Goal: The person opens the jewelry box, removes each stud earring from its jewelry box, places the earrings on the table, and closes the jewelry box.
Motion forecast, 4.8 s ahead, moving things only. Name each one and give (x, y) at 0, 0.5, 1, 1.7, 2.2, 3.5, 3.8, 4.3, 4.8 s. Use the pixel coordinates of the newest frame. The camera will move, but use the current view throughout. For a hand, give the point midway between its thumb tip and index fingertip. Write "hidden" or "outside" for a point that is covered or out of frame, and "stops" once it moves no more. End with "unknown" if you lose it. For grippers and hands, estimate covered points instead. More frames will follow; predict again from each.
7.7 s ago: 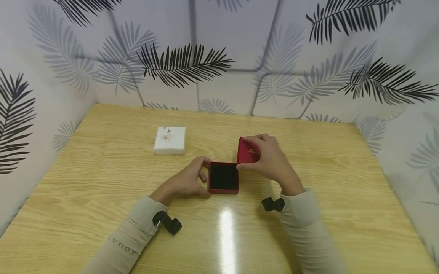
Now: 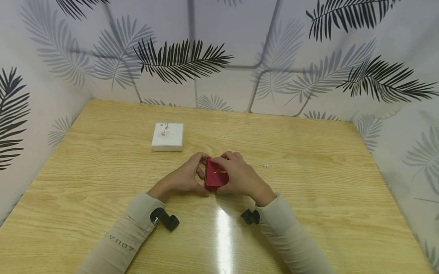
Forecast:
right hand: (215, 173) (214, 173) (215, 174) (215, 173) (215, 174) (215, 171) (223, 170) (232, 171) (232, 171)

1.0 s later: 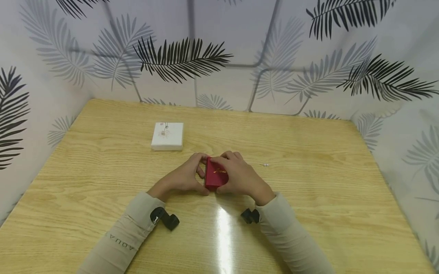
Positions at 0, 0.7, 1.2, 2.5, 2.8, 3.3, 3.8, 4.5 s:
right hand: (215, 173) (215, 172) (215, 173) (215, 170) (222, 169) (232, 170) stops

